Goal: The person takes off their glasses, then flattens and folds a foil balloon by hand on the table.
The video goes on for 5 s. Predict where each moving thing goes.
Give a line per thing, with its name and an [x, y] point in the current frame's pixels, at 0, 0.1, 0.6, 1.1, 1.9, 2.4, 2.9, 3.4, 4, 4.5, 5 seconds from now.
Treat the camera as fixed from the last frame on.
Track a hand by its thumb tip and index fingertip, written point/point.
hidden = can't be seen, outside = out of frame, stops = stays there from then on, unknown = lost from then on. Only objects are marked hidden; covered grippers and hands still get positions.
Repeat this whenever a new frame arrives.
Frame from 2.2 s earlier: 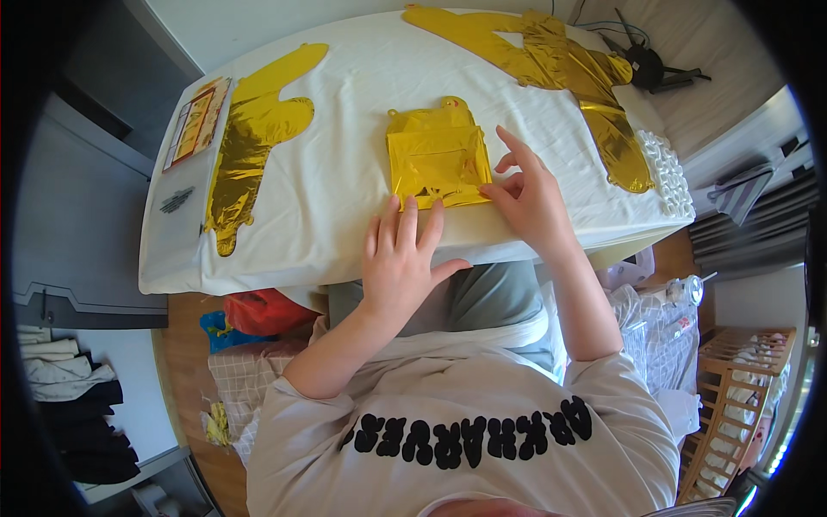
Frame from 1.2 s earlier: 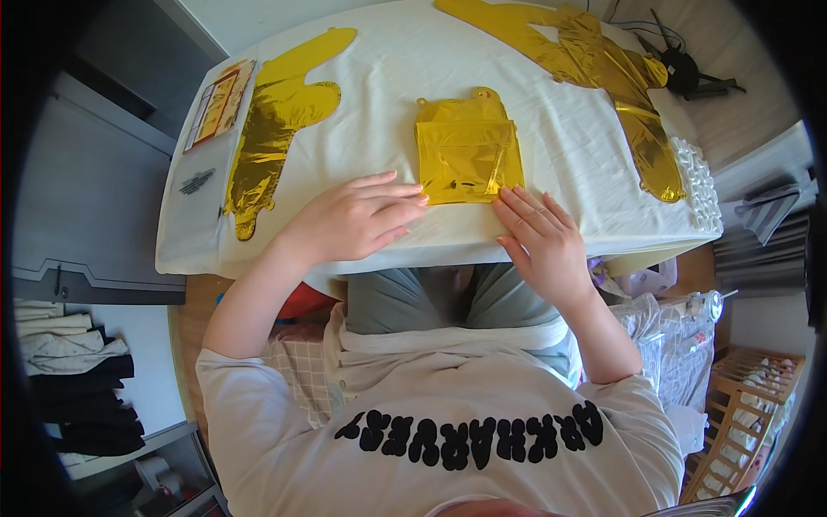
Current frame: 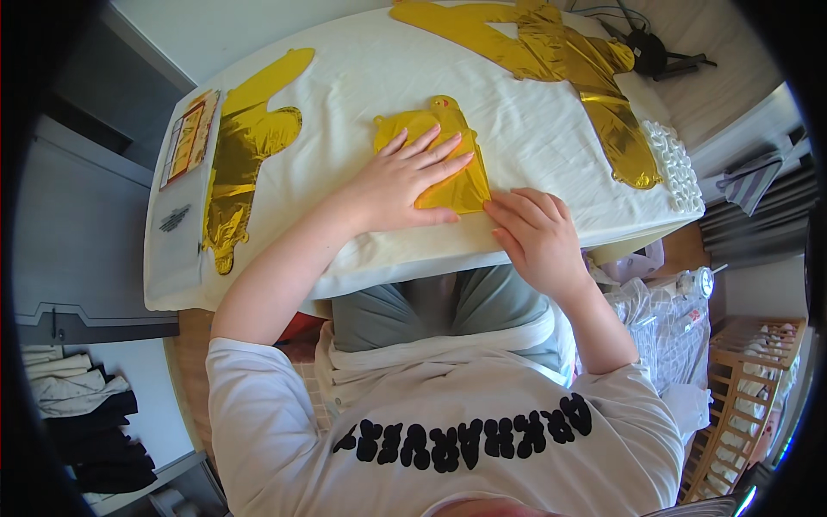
small folded gold foil balloon: [433, 163] [432, 162] [429, 163] [429, 165] [429, 165] [429, 160] [423, 208] [392, 191] [421, 176] [432, 183] [432, 184]
left hand: [450, 218]/[469, 154] [449, 226]/[466, 147] [390, 239]/[387, 177] [406, 278]/[397, 226] [398, 273]/[408, 231] [451, 259]/[442, 189] [423, 280]/[434, 245] [347, 235]/[352, 188] [402, 148]/[400, 92] [430, 162]/[424, 100] [430, 163]/[418, 101]
right hand: [500, 229]/[491, 207] [497, 222]/[492, 207] [419, 179]/[402, 161] [410, 191]/[382, 157] [409, 187]/[380, 153] [423, 110]/[391, 98] [446, 72]/[411, 89] [448, 190]/[401, 144] [433, 139]/[422, 103] [431, 123]/[430, 105] [432, 129]/[426, 102]

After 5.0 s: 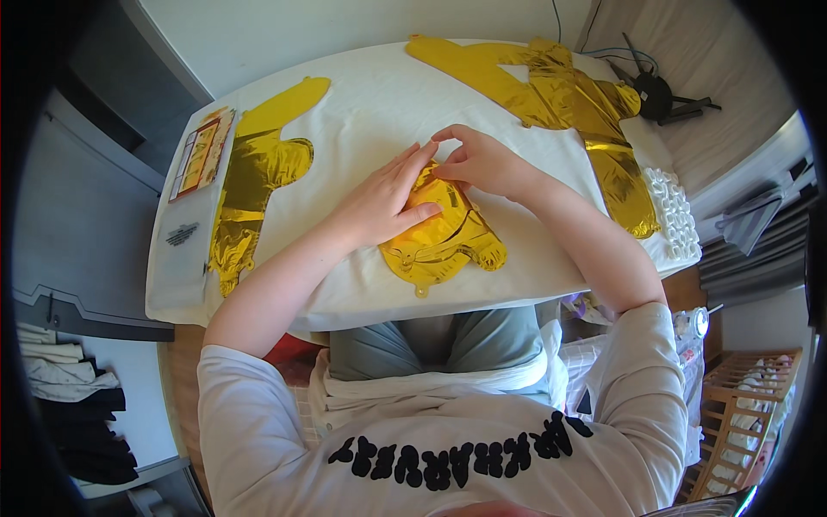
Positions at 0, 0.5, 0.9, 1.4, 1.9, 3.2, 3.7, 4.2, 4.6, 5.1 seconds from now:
left hand: [436, 207]/[429, 144] [438, 207]/[431, 147] [437, 207]/[430, 146] [434, 211]/[430, 145] [439, 211]/[426, 154] [436, 205]/[438, 167] [432, 197]/[438, 165] [444, 219]/[438, 164] [445, 255]/[437, 165] [441, 226]/[439, 162]
right hand: [440, 173]/[437, 145] [440, 166]/[443, 131] [440, 168]/[435, 125] [433, 169]/[423, 136] [449, 172]/[426, 148] [460, 197]/[444, 188] [473, 201]/[454, 197] [479, 215]/[469, 207] [480, 224]/[468, 214] [475, 222]/[466, 212]

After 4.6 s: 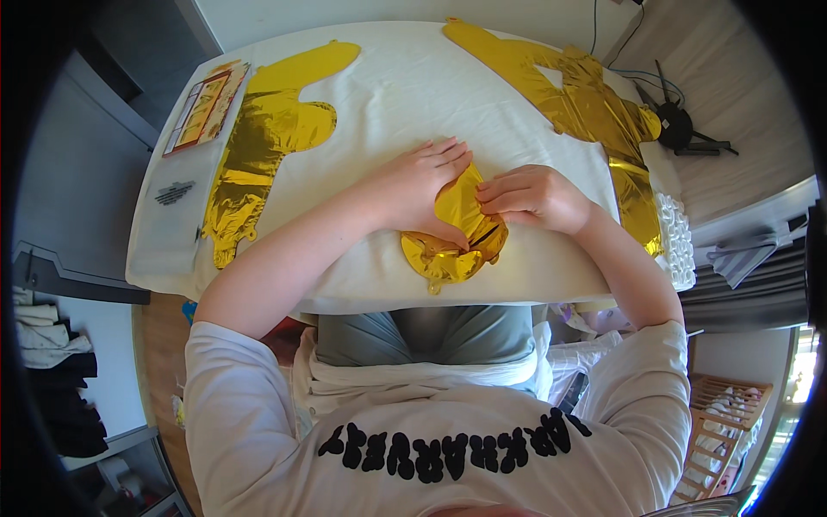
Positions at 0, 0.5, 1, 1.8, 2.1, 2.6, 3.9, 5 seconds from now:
left hand: [461, 247]/[463, 154] [460, 217]/[467, 150] [463, 192]/[469, 139] [458, 203]/[469, 152] [460, 232]/[471, 150] [434, 282]/[435, 236] [429, 204]/[446, 159] [433, 203]/[449, 162]
right hand: [501, 221]/[492, 209] [497, 218]/[489, 207] [487, 209]/[482, 202] [505, 216]/[491, 208] [501, 221]/[490, 208] [495, 216]/[484, 207] [497, 213]/[487, 204] [468, 202]/[464, 185]

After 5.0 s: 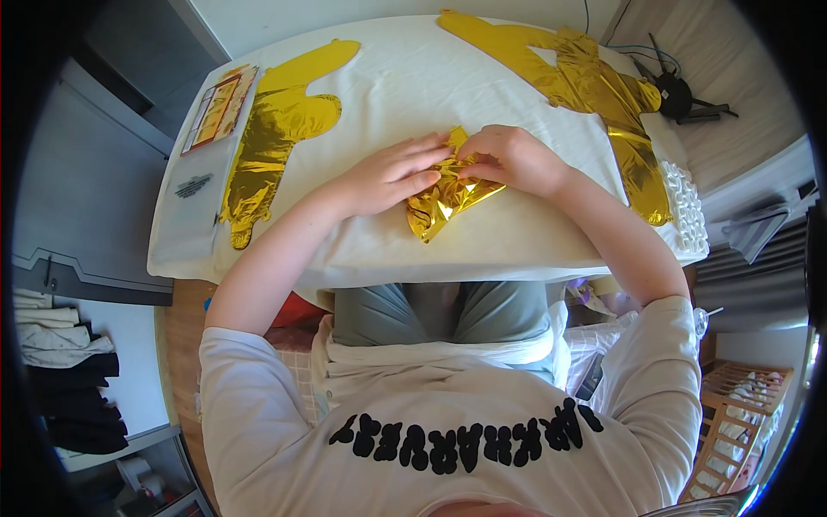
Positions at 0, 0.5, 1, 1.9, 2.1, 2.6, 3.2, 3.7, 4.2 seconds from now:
small folded gold foil balloon: [442, 182] [442, 183] [451, 208] [453, 212] [453, 212] [453, 209] [449, 206] stops
left hand: [433, 178]/[447, 140] [434, 192]/[447, 155] [450, 211]/[436, 167] [450, 208]/[478, 178] [453, 205]/[477, 177] unknown
right hand: [468, 176]/[463, 160] [481, 211]/[467, 188] [494, 221]/[482, 216] [501, 250]/[491, 224] [500, 250]/[486, 229] [494, 248]/[485, 228] [479, 190]/[469, 180] [467, 186]/[462, 177] [485, 194]/[477, 174]

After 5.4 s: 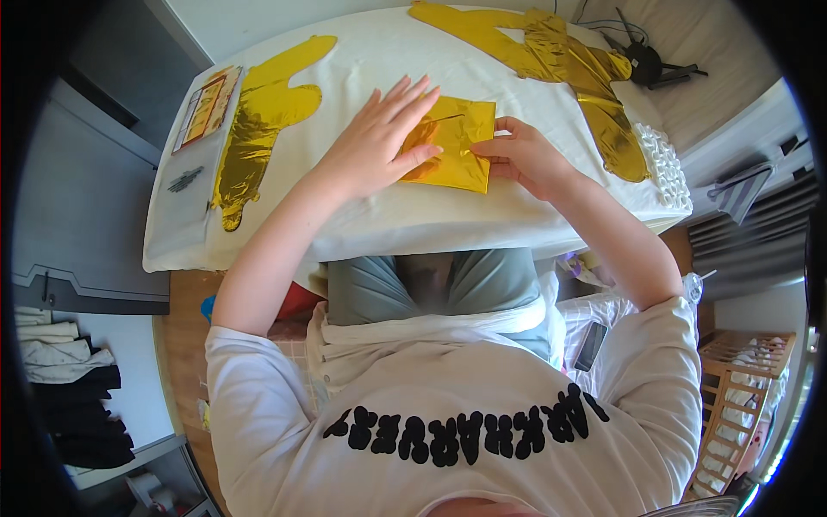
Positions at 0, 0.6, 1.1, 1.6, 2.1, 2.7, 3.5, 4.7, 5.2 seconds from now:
small folded gold foil balloon: [448, 142] [446, 155] [447, 161] [448, 161] [445, 162] [446, 173] [443, 165] stops
left hand: [435, 149]/[435, 89] [436, 185]/[449, 130] [428, 204]/[448, 130] [445, 196]/[453, 123] [411, 216]/[446, 127] [409, 226]/[417, 142] [452, 192]/[474, 139] [459, 177]/[473, 141] unknown
right hand: [472, 141]/[479, 127] [477, 165]/[478, 112] [483, 198]/[469, 135] [483, 202]/[467, 136] [485, 205]/[470, 134] [489, 219]/[473, 146] [487, 215]/[470, 143] [459, 244]/[449, 219] [456, 243]/[444, 218]

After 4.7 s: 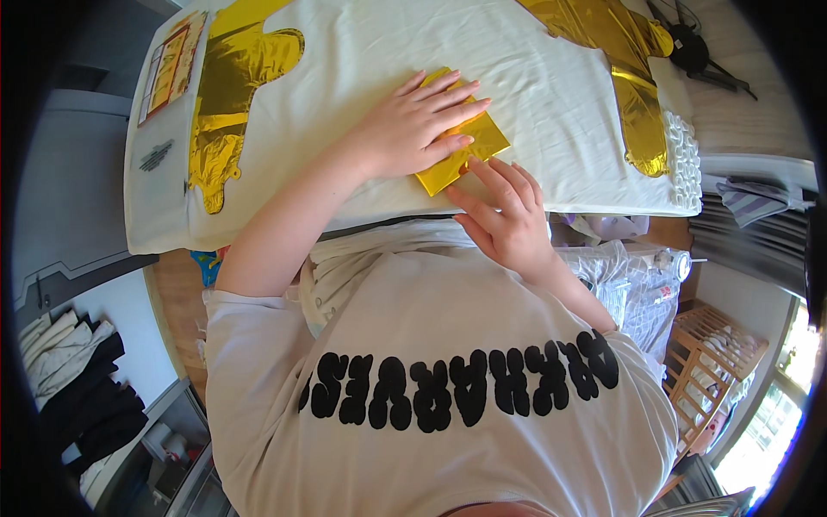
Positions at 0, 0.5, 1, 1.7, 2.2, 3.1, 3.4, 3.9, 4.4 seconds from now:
right hand: [460, 217]/[452, 193] [456, 215]/[447, 192] [443, 211]/[448, 188] [445, 212]/[448, 196] [429, 215]/[448, 186] [432, 218]/[443, 196] [447, 225]/[442, 200] [449, 226]/[448, 219] [443, 221]/[441, 207]

